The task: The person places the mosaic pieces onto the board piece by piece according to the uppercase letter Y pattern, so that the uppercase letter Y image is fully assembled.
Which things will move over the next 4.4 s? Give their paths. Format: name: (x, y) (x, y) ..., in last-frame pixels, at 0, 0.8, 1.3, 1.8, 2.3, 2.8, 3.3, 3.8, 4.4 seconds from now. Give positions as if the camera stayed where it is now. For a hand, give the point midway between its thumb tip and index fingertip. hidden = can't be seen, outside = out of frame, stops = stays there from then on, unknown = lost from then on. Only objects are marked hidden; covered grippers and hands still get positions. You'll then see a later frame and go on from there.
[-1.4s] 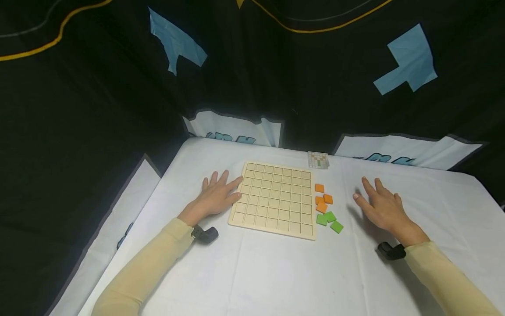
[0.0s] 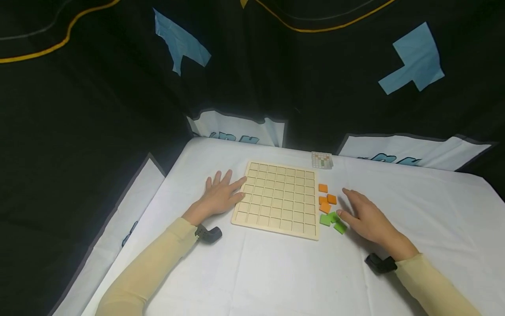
green square mosaic tile: (340, 227) (340, 227) (340, 227) (341, 225) (341, 227) (341, 228) (342, 227) (335, 218) (313, 209)
right hand: (330, 200) (325, 213) (326, 216) (326, 224) (328, 228) (328, 229) (330, 227) (323, 218) (303, 208)

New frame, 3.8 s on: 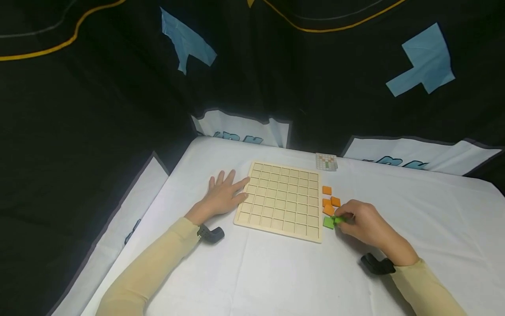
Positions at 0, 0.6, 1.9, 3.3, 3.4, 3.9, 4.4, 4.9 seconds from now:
green square mosaic tile: (339, 220) (317, 211) (285, 208) (279, 214) stops
right hand: (327, 220) (306, 210) (275, 207) (268, 212) stops

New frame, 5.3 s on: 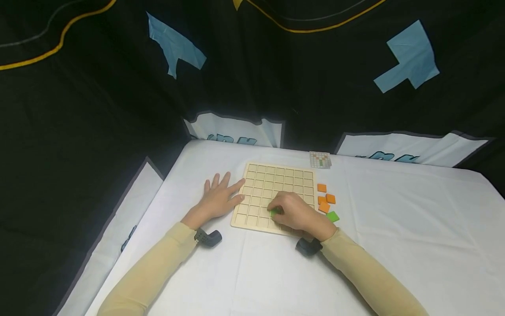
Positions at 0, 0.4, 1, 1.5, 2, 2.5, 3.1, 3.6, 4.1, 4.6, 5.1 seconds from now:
right hand: (261, 212) (261, 212) (278, 205) (302, 207) (316, 214) (314, 218) stops

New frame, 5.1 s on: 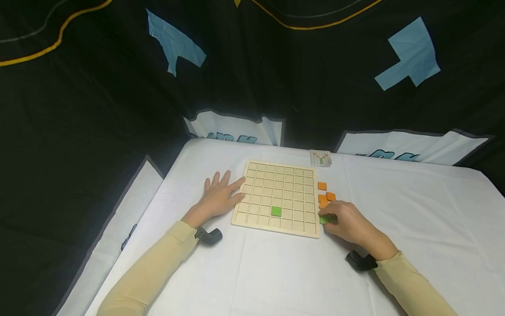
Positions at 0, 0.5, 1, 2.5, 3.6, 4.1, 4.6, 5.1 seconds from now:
green square mosaic tile: (324, 219) (324, 217) (322, 212) (282, 201) (276, 203) stops
right hand: (314, 219) (314, 217) (311, 212) (273, 199) (265, 201) stops

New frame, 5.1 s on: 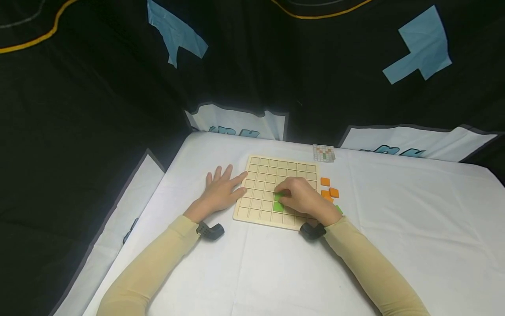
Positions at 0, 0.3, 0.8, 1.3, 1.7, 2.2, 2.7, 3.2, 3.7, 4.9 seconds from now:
right hand: (268, 195) (268, 195) (268, 195) (268, 195) (268, 194) (280, 191) (306, 193) (321, 200) (322, 206) (325, 211)

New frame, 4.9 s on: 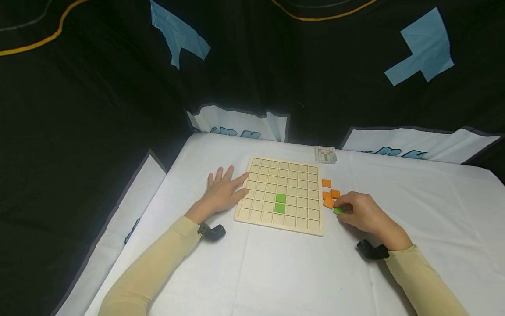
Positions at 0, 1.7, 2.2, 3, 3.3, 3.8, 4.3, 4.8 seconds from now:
green square mosaic tile: (338, 211) (336, 212) (333, 207) (317, 197) (309, 195) (293, 192) (280, 187) (280, 189)
right hand: (326, 212) (325, 213) (323, 208) (307, 197) (299, 194) (284, 191) (271, 186) (270, 188)

